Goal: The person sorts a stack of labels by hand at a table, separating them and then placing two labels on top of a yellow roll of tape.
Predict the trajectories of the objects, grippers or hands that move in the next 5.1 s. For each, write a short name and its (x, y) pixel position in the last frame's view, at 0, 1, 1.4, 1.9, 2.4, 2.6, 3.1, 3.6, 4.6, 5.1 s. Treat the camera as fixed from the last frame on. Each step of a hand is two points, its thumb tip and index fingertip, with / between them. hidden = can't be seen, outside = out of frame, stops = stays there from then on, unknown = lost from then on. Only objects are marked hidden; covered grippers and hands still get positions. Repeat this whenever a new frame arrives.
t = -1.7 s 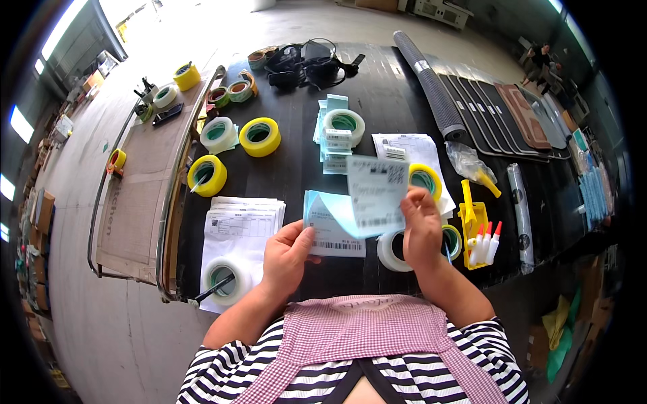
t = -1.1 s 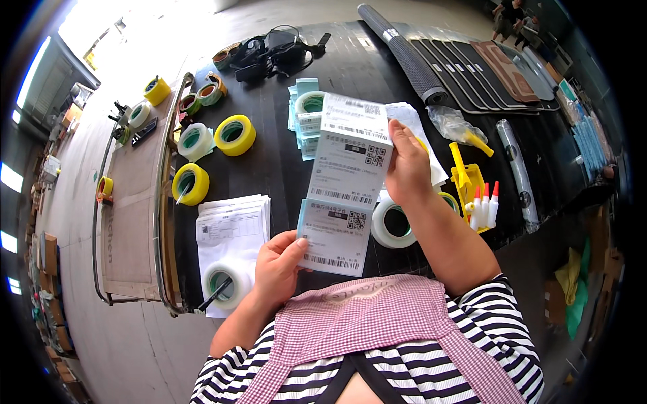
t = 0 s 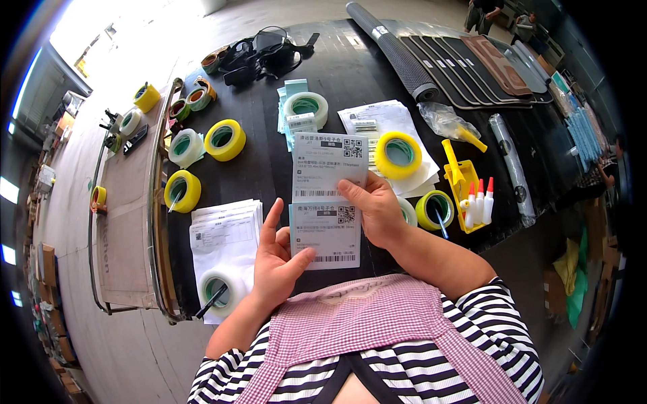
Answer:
stack of white shipping labels with blue backing: (327, 207) (336, 196) (336, 195) (342, 199) (348, 226) (336, 253) (335, 229) (343, 218) (351, 208) (346, 208)
left hand: (312, 250)/(280, 202) (317, 256)/(320, 242) (308, 246)/(320, 240) (304, 243)/(313, 243) (298, 246)/(297, 247) (307, 244)/(300, 244) (291, 267)/(295, 235) (281, 273)/(284, 254) (280, 277)/(284, 259) (281, 279)/(284, 260)
right hand: (343, 183)/(333, 175) (354, 164)/(346, 158) (357, 163)/(347, 154) (369, 160)/(361, 146) (413, 136)/(443, 107) (324, 234)/(312, 222) (363, 183)/(363, 179) (377, 160)/(350, 150) (388, 136)/(357, 134) (389, 135)/(361, 132)

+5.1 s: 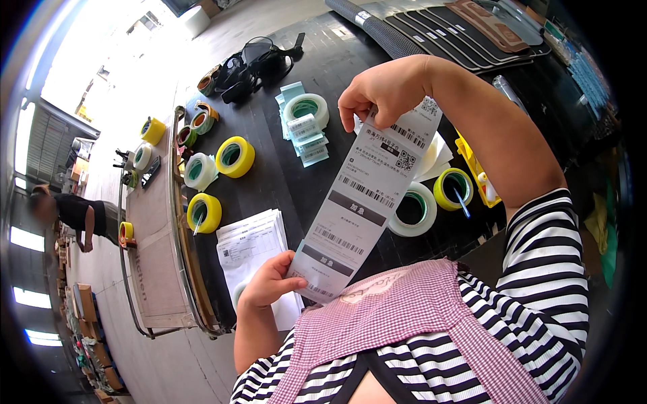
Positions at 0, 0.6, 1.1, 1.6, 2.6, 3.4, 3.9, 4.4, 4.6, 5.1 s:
stack of white shipping labels with blue backing: (357, 205) (358, 205) (355, 207) (354, 206) (354, 234) (375, 225) (366, 224) (343, 231) (337, 227) (321, 199)
left hand: (306, 283)/(308, 264) (306, 282)/(308, 263) (306, 281)/(307, 264) (302, 277)/(303, 260) (341, 217)/(338, 203) (348, 204)/(345, 205) (345, 207)/(341, 214) (334, 205)/(331, 212) (325, 198)/(324, 208) (298, 160)/(302, 158)
right hand: (384, 124)/(357, 126) (384, 126)/(358, 127) (384, 126)/(360, 128) (383, 130)/(358, 134) (362, 202)/(351, 187) (354, 201)/(357, 204) (371, 197)/(378, 197) (390, 182)/(395, 182) (412, 171)/(417, 174) (399, 148)/(387, 131)

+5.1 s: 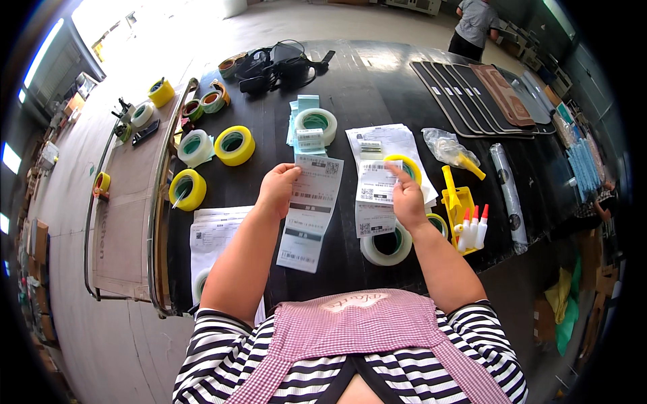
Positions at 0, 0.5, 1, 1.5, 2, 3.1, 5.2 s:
stack of white shipping labels with blue backing: (309, 210) (313, 196) (339, 204) (345, 199) (359, 193) (358, 195) (365, 186)
left hand: (300, 167)/(302, 168) (291, 160)/(294, 156) (315, 259)/(312, 235) (325, 242)/(325, 233) (326, 261)/(328, 242) (316, 263)/(322, 244) (344, 193)/(345, 194)
right hand: (394, 184)/(388, 166) (320, 204)/(318, 198) (354, 159)/(351, 162) (369, 137)/(367, 140) (395, 118)/(393, 121) (396, 124)/(396, 123) (397, 176)/(385, 170)

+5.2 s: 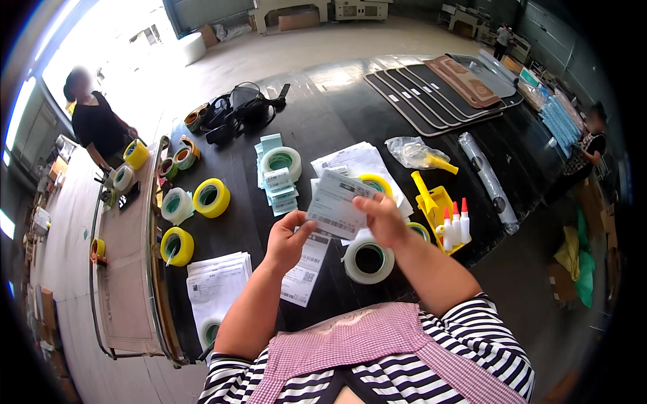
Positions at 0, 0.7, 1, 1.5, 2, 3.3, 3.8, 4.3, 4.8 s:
stack of white shipping labels with blue backing: (332, 214) (336, 257) (350, 258) (341, 258) (314, 254) (295, 228) (283, 234) (277, 237) (281, 239)
left hand: (314, 225)/(316, 225) (317, 239)/(312, 243) (323, 241)/(320, 242) (314, 264)/(311, 253) (306, 246)/(301, 249) (277, 206)/(264, 191) (239, 198)/(227, 194) (233, 207)/(224, 194) (249, 214)/(239, 206)
right hand: (359, 199)/(347, 195) (344, 226)/(343, 231) (354, 228)/(351, 233) (359, 227)/(359, 229) (370, 209)/(368, 206) (361, 210)/(347, 205) (306, 256)/(302, 253) (303, 253)/(302, 253) (303, 243)/(301, 244)

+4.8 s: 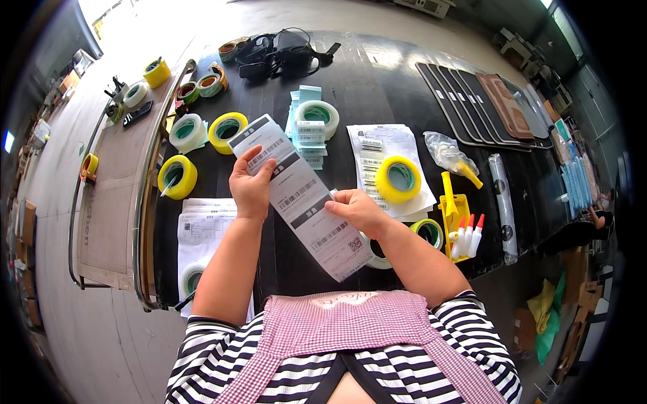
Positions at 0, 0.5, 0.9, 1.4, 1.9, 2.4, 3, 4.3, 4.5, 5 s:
stack of white shipping labels with blue backing: (300, 197) (303, 209) (302, 206) (301, 209) (305, 212) (312, 227) (326, 255) (325, 249) (317, 247) (270, 208)
left hand: (273, 160)/(264, 149) (269, 179)/(261, 171) (267, 177)/(259, 169) (269, 179)/(261, 173) (275, 209)/(264, 196) (291, 213)/(302, 209) (315, 250)/(309, 227) (298, 238)/(290, 236) (295, 234)/(289, 232) (265, 194)/(264, 198)
right hand: (324, 208)/(319, 208) (322, 202)/(315, 209) (321, 201)/(315, 209) (320, 198)/(314, 204) (332, 211)/(333, 215) (326, 217)/(323, 221) (330, 238)/(334, 238) (344, 236)/(364, 233) (349, 233)/(362, 233) (370, 185)/(364, 190)

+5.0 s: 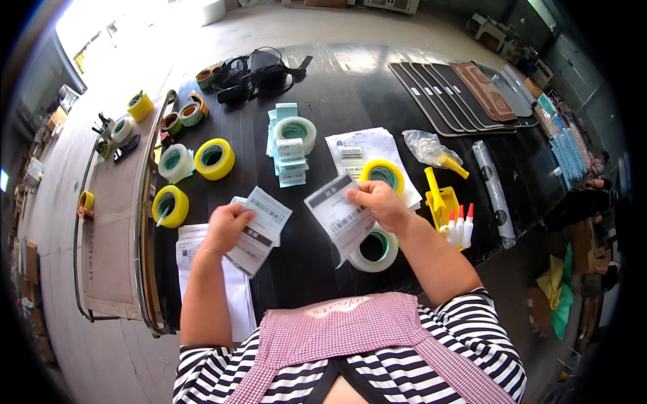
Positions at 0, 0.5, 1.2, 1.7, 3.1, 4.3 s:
stack of white shipping labels with blue backing: (258, 227) (323, 210) (311, 260) (317, 262) (290, 228) (322, 222)
left hand: (252, 214)/(252, 218) (296, 219)/(298, 217) (310, 243)/(305, 240) (305, 243)/(299, 242) (282, 245)/(278, 235) (288, 205)/(287, 202)
right hand: (349, 192)/(344, 198) (347, 181)/(341, 187) (323, 246)/(327, 234) (321, 245)/(323, 242) (407, 216)/(408, 165) (355, 211)/(353, 195)

